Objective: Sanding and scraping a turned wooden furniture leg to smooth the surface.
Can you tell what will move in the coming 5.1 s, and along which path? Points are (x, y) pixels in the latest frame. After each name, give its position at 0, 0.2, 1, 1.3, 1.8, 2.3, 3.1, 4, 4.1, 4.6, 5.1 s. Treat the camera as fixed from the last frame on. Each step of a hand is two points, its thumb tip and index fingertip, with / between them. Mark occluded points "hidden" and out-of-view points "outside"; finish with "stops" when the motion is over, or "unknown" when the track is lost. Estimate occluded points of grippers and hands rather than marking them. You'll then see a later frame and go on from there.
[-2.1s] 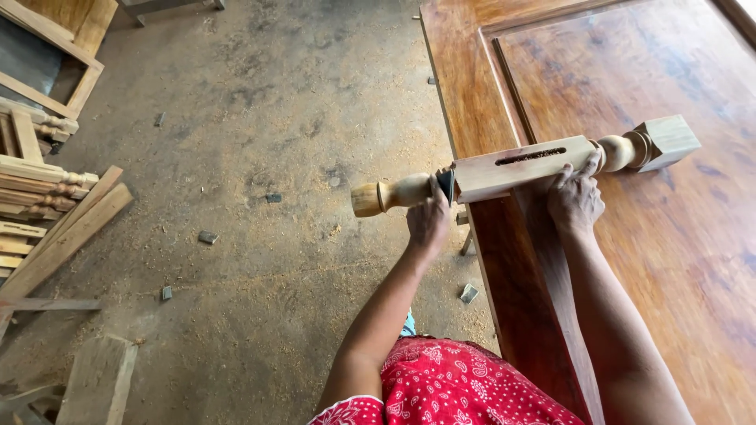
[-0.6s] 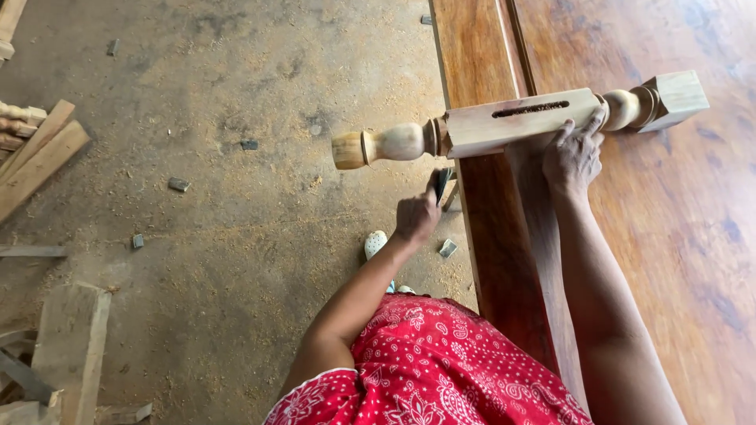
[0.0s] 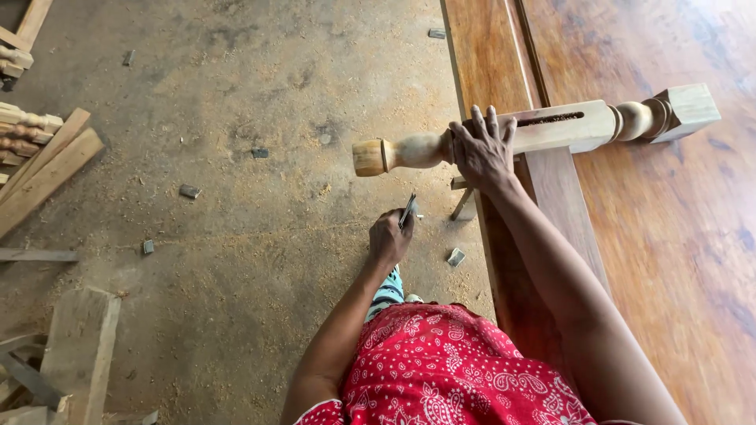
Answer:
turned wooden furniture leg with slot: (543, 130) (540, 128) (515, 112) (515, 114) (516, 109) (518, 110) (517, 107) (521, 108) stops
folded dark sandpaper piece: (408, 210) (405, 187) (437, 107) (433, 88) (430, 84) (434, 94) (437, 101) (439, 92) (448, 125) (440, 85) (448, 131)
left hand: (413, 213)/(407, 218) (408, 189)/(410, 197) (441, 120)/(439, 132) (420, 83)/(423, 96) (421, 97)/(421, 101) (425, 105)/(429, 117) (430, 115)/(429, 121) (436, 110)/(434, 113) (440, 139)/(432, 119) (431, 100)/(426, 99) (438, 137)/(432, 119)
right hand: (453, 143)/(452, 118) (452, 123)/(456, 118) (548, 87)/(555, 76) (548, 89)/(555, 78) (549, 86)/(558, 74) (552, 82)/(560, 76) (555, 78)/(562, 75) (559, 81)/(565, 79) (558, 81)/(564, 79) (561, 80)/(567, 77) (561, 87)/(564, 85)

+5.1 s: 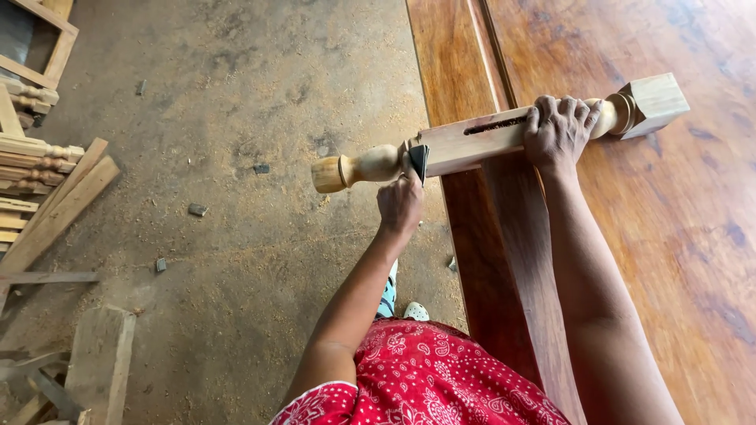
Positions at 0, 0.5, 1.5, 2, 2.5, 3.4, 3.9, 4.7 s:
folded dark sandpaper piece: (418, 161) (420, 118) (421, 121) (419, 112) (425, 134) (422, 122) (420, 156) (423, 111)
left hand: (408, 168)/(401, 149) (411, 132)/(408, 135) (414, 138)/(411, 142) (414, 136)/(410, 139) (417, 150)/(422, 158) (419, 137)/(416, 142) (415, 161)/(414, 157) (413, 129)/(416, 127)

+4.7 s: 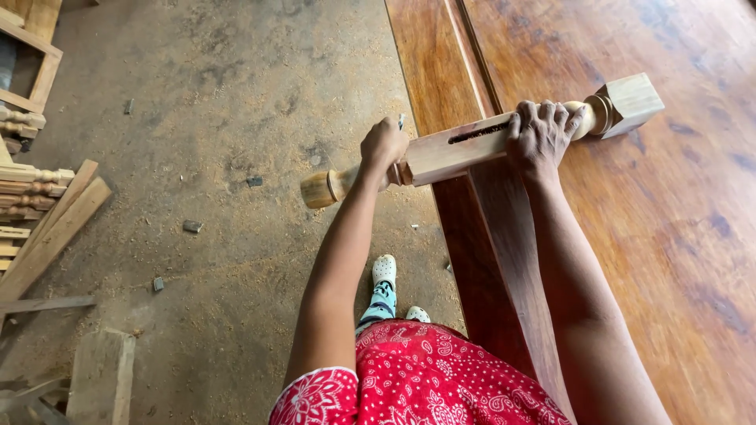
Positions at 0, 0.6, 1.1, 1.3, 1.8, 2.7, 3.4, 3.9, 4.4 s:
folded dark sandpaper piece: (400, 123) (401, 125) (401, 160) (400, 125) (407, 148) (406, 126) (410, 121) (405, 128) (408, 138)
left hand: (392, 141)/(394, 139) (393, 136)/(393, 143) (401, 163)/(400, 171) (392, 142)/(394, 151) (405, 163)/(404, 166) (403, 142)/(402, 149) (401, 141)/(400, 144) (396, 146)/(397, 150) (402, 151)/(402, 165)

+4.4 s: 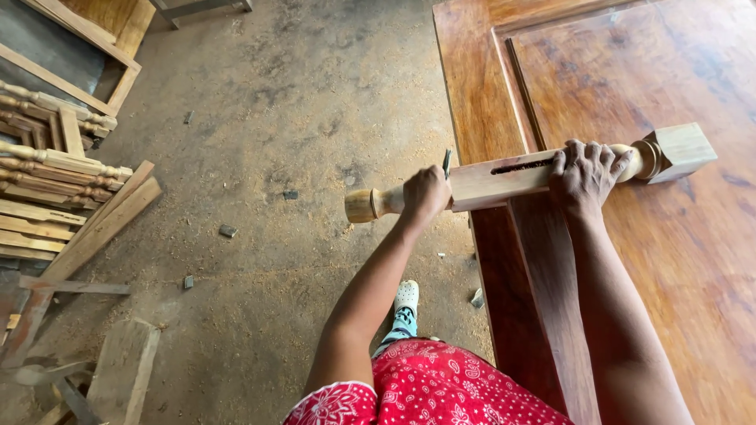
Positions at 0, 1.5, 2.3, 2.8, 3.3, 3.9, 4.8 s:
turned wooden furniture leg with slot: (526, 176) (520, 178) (525, 166) (496, 178) (496, 178) (531, 176) (552, 192)
folded dark sandpaper piece: (446, 164) (446, 175) (438, 193) (471, 162) (505, 131) (231, 294) (294, 171)
left hand: (440, 175)/(438, 188) (445, 181)/(440, 191) (434, 204)/(434, 195) (406, 46)/(387, 42) (515, 131)/(533, 110) (234, 278)/(250, 285) (304, 165)/(311, 174)
right hand: (559, 152)/(568, 147) (560, 152)/(569, 144) (585, 135)/(592, 126) unknown

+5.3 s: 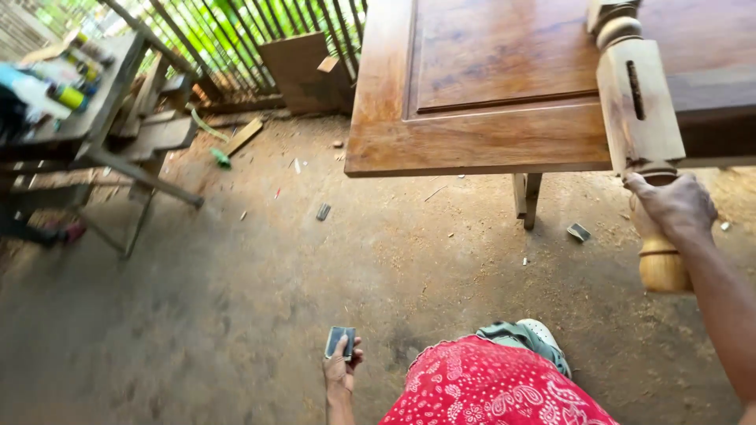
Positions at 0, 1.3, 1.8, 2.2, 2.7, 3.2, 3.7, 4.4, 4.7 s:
turned wooden furniture leg with slot: (643, 116) (625, 92) (622, 113) (620, 108) (628, 104) (604, 100) (595, 81) (590, 88) (588, 87)
folded dark sandpaper piece: (340, 344) (500, 162) (482, 133) (497, 128) (540, 127) (555, 117) (590, 136) (647, 152) (645, 152)
left hand: (344, 336)/(349, 334) (506, 167)/(508, 173) (486, 140)/(486, 146) (499, 136)/(501, 140) (540, 138)/(546, 137) (562, 123)/(564, 119) (591, 139)/(601, 126) (633, 147)/(629, 150) (621, 151)/(619, 152)
right hand: (623, 182)/(660, 196) (633, 146)/(619, 163) (609, 169)/(639, 179) (606, 163)/(668, 164) (610, 166)/(684, 162) (590, 172)/(623, 169) (595, 164)/(596, 165) (619, 158)/(594, 165) (617, 159)/(592, 167)

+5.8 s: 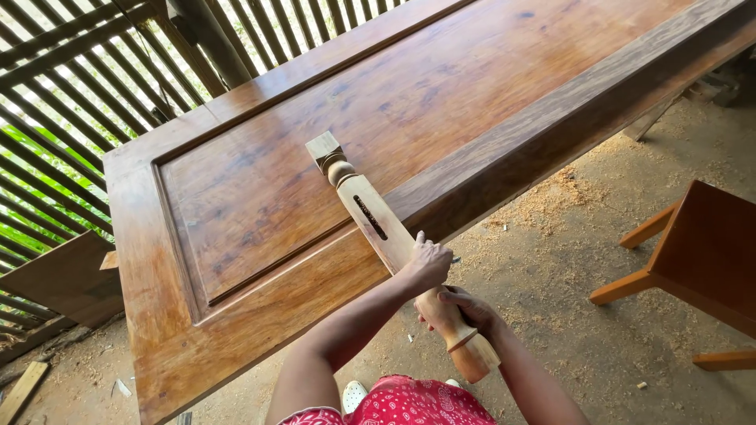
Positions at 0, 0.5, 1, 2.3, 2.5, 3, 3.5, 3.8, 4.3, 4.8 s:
turned wooden furniture leg with slot: (380, 228) (376, 232) (375, 230) (380, 242) (378, 245) (378, 244) (381, 247) (382, 249) (383, 243) (379, 234)
folded dark sandpaper piece: (454, 260) (448, 267) (454, 275) (454, 289) (454, 289) (455, 295) (452, 292) (423, 308) (462, 283) (453, 271)
left hand: (438, 268)/(437, 271) (441, 273)/(434, 271) (440, 281)/(438, 276) (435, 286)/(435, 285) (436, 288)/(433, 282) (437, 290)/(435, 291) (436, 296)/(435, 292) (415, 316)/(416, 305) (448, 286)/(443, 283) (434, 280)/(438, 277)
right hand: (440, 297)/(423, 297) (451, 285)/(442, 269) (448, 278)/(438, 270) (451, 292)/(445, 285) (443, 295)/(437, 290) (443, 295)/(437, 288) (447, 293)/(441, 285) (445, 301)/(427, 292) (453, 284)/(445, 281) (441, 277)/(435, 272)

